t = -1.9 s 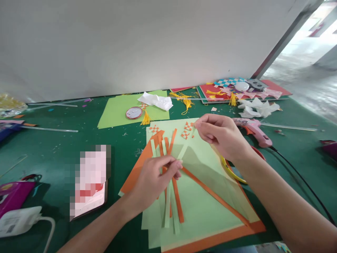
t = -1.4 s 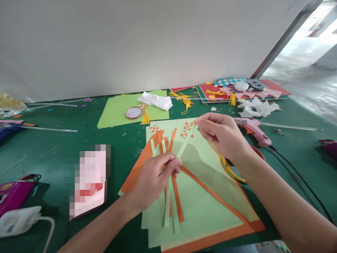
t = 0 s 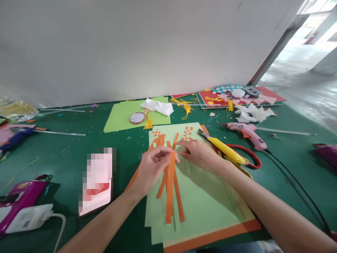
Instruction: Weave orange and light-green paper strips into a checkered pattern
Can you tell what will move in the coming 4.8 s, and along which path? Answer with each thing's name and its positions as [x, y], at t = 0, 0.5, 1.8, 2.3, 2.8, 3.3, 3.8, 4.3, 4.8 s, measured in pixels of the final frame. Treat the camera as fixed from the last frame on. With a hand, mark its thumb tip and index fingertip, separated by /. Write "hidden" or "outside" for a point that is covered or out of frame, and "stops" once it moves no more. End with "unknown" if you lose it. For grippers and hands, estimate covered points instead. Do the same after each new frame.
orange paper strip: [170, 186] [187, 179] [180, 158] [171, 154] [170, 154] [168, 158] [172, 164] [172, 163] [169, 163]
left hand: [175, 154]/[176, 158] [180, 159]/[174, 164] [171, 149]/[174, 150] [169, 150]/[165, 139] [170, 152]/[170, 145] [171, 152]/[171, 147] [174, 152]/[171, 142] [174, 149]/[178, 146] [173, 149]/[178, 147]
right hand: [183, 153]/[175, 147] [179, 154]/[173, 152] [186, 157]/[189, 167] [173, 162]/[175, 172] [171, 159]/[185, 171] [170, 160]/[186, 168] [172, 150]/[175, 157] [172, 146]/[174, 154] [172, 147]/[172, 152]

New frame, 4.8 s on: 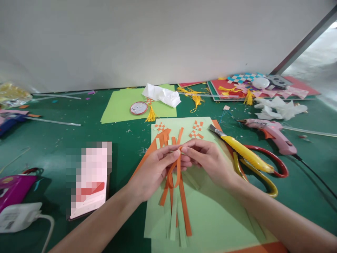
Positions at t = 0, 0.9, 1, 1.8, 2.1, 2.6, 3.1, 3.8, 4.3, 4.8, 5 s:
orange paper strip: [177, 171] [177, 170] [177, 170] [178, 170] [178, 170] [177, 171] [178, 171] [178, 171] [177, 171] [173, 197] [170, 191]
left hand: [183, 151]/[188, 148] [181, 151]/[186, 149] [180, 151]/[186, 150] [181, 150]/[185, 155] [181, 150]/[185, 154] [179, 150]/[185, 154] [183, 152]/[189, 153] [183, 152]/[188, 153] [180, 150]/[185, 154] [172, 143]/[179, 147] [161, 138]/[168, 138]
right hand: [181, 148]/[180, 154] [191, 153]/[176, 147] [191, 153]/[175, 147] [192, 153]/[176, 147] [192, 153]/[176, 147] [191, 153]/[175, 146] [185, 152]/[179, 154] [190, 151]/[176, 152] [190, 153]/[176, 146] [189, 152]/[182, 149] [186, 161]/[171, 156]

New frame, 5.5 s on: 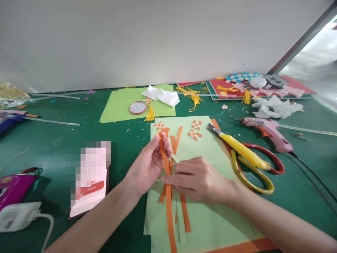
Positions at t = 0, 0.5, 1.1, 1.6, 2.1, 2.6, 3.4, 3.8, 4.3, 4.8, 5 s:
orange paper strip: [168, 190] [175, 166] [171, 156] [169, 161] [173, 164] [171, 165] [174, 167] [174, 167] [175, 167] [175, 169] [176, 170]
left hand: [158, 138]/[163, 136] [160, 136]/[167, 138] [168, 139]/[174, 143] [169, 139]/[175, 144] [175, 144]/[179, 152] [177, 145]/[180, 153] [176, 146]/[183, 150] [176, 146]/[180, 151] [177, 147]/[181, 152] [181, 152]/[187, 149] [182, 153]/[188, 151]
right hand: [173, 181]/[166, 182] [173, 170]/[176, 179] [170, 169]/[183, 180] [179, 153]/[178, 149] [182, 156]/[174, 137] [183, 154]/[175, 138] [181, 156]/[171, 144] [183, 154]/[174, 136] [183, 154]/[173, 142] [184, 151]/[179, 152] [185, 151]/[180, 154]

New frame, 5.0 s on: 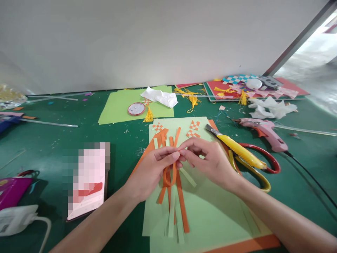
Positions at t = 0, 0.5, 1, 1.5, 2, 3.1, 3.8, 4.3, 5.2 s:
orange paper strip: [174, 170] [178, 156] [181, 153] [181, 154] [182, 153] [185, 151] [190, 146] [191, 144] [193, 143]
left hand: [180, 153]/[186, 151] [185, 156]/[189, 169] [184, 158]/[189, 171] [184, 159]/[188, 171] [183, 159]/[187, 172] [184, 159]/[186, 174] [184, 160]/[187, 172] [184, 160]/[185, 177] [183, 162]/[187, 175]
right hand: [183, 152]/[178, 154] [183, 150]/[184, 154] [188, 144]/[189, 148] [191, 145]/[190, 147] [192, 145]/[189, 148] [197, 140]/[196, 143] [204, 131]/[203, 133] [207, 128]/[206, 130] [208, 126]/[207, 128]

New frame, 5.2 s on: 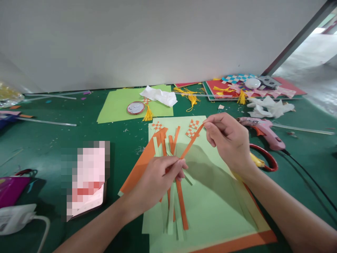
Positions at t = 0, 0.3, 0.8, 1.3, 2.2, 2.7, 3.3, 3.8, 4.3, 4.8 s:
orange paper strip: [192, 141] [191, 142] [191, 142] [191, 144] [191, 144] [191, 144] [186, 142] [172, 172] [169, 171] [169, 170]
left hand: [182, 160]/[186, 173] [183, 160]/[187, 172] [183, 162]/[188, 174] [187, 165]/[187, 181] [186, 164]/[187, 180] [184, 163]/[188, 175] [187, 164]/[187, 179] [180, 152]/[186, 166] [176, 147]/[183, 158] [177, 148]/[183, 161]
right hand: [207, 124]/[206, 127] [207, 125]/[206, 127] [205, 124]/[205, 127] [205, 125]/[204, 129] [204, 125]/[204, 128] [205, 125]/[204, 128] [201, 128]/[201, 131] [182, 151]/[182, 156] [190, 148]/[176, 144] [185, 150]/[175, 149]

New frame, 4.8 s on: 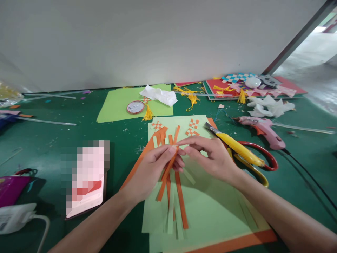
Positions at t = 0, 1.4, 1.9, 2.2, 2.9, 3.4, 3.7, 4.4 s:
orange paper strip: [168, 169] [194, 141] [195, 139] [195, 144] [181, 173] [179, 173] [175, 152] [175, 147]
left hand: [177, 147]/[183, 161] [186, 157]/[181, 175] [182, 158]/[185, 172] [174, 149]/[183, 159] [167, 158]/[174, 158] [169, 155]/[174, 156] [180, 179]/[185, 182] [181, 177]/[185, 180]
right hand: [185, 149]/[175, 148] [209, 127]/[210, 129] [210, 123]/[212, 128] [207, 126]/[212, 132] [177, 159]/[181, 156] [182, 160]/[183, 161] [182, 153]/[182, 156] [188, 139]/[169, 131]

